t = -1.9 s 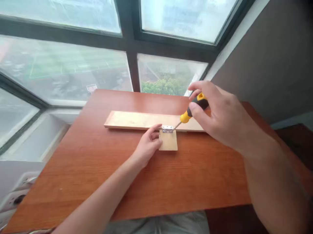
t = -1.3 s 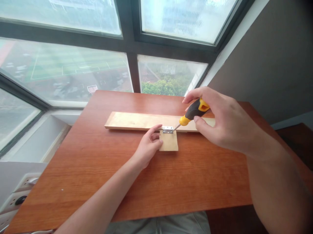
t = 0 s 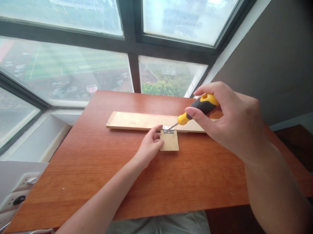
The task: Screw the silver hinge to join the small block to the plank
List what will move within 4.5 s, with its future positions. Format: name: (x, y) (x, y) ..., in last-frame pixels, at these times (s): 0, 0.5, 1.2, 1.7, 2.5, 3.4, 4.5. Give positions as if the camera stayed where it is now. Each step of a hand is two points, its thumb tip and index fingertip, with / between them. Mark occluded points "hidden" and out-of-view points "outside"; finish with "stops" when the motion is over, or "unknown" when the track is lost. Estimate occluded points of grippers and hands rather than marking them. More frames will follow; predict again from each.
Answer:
yellow and black screwdriver: (191, 112) (191, 112) (191, 116) (191, 112) (185, 113) (180, 106) (183, 105)
left hand: (167, 142)/(163, 126) (167, 142)/(166, 127) (168, 141)/(168, 130) (168, 141)/(168, 130) (168, 142)/(168, 130) (167, 141)/(168, 129) (168, 141)/(166, 127)
right hand: (191, 110)/(196, 98) (190, 111)/(195, 98) (188, 114)/(193, 103) (191, 111)/(197, 100) (194, 117)/(179, 100) (182, 95)/(174, 88) (183, 101)/(177, 84)

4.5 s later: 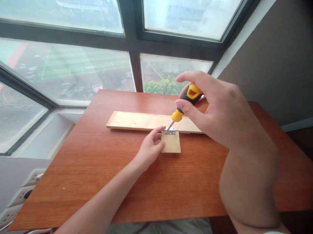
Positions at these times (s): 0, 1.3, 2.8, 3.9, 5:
right hand: (182, 102)/(176, 83) (179, 102)/(169, 78) (171, 100)/(176, 87) (180, 104)/(172, 83) (181, 104)/(172, 81)

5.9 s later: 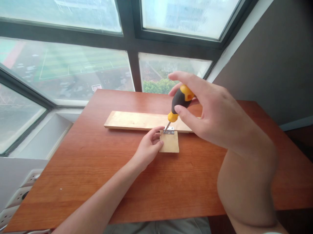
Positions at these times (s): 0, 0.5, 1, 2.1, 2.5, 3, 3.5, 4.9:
right hand: (182, 106)/(167, 78) (181, 106)/(170, 81) (181, 106)/(167, 79) (173, 104)/(174, 88) (168, 103)/(172, 96) (170, 103)/(173, 93) (172, 103)/(172, 90) (176, 104)/(173, 90)

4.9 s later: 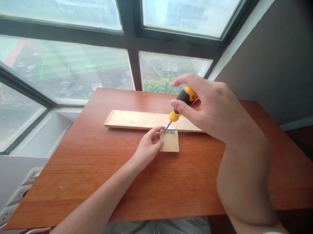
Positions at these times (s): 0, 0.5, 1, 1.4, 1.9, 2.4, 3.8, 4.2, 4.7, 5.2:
yellow and black screwdriver: (179, 108) (179, 111) (179, 112) (180, 109) (181, 108) (182, 108) (177, 110) (178, 110) (178, 110) (175, 113)
right hand: (177, 103)/(173, 89) (181, 112)/(170, 92) (182, 109)/(169, 89) (179, 104)/(173, 88) (175, 101)/(177, 91) (177, 102)/(178, 90) (175, 107)/(166, 89) (180, 106)/(167, 92) (179, 108)/(165, 89) (175, 110)/(165, 96)

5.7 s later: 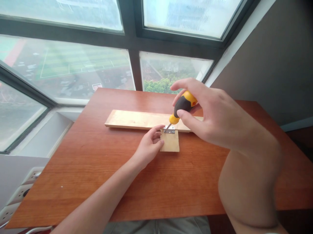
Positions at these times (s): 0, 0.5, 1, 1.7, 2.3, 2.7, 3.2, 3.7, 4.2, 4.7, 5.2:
yellow and black screwdriver: (179, 111) (179, 112) (180, 115) (186, 111) (190, 109) (185, 110) (185, 110) (182, 108) (183, 113) (181, 113) (181, 111)
right hand: (182, 112)/(171, 93) (179, 111)/(173, 98) (181, 119)/(171, 99) (183, 107)/(180, 92) (188, 106)/(186, 93) (182, 107)/(180, 94) (182, 108)/(181, 94) (178, 103)/(180, 94) (179, 109)/(179, 103) (173, 111)/(175, 99) (177, 99)/(176, 94)

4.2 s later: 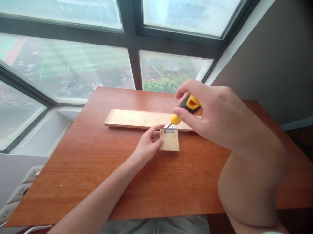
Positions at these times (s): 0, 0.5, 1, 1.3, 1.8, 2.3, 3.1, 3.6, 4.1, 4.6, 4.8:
right hand: (178, 108)/(178, 101) (171, 110)/(174, 98) (175, 97)/(175, 92) (173, 103)/(173, 93) (172, 101)/(176, 97) (184, 101)/(181, 96) (175, 109)/(173, 99) (175, 108)/(174, 101) (169, 110)/(171, 98) (172, 107)/(174, 95) (183, 120)/(172, 102)

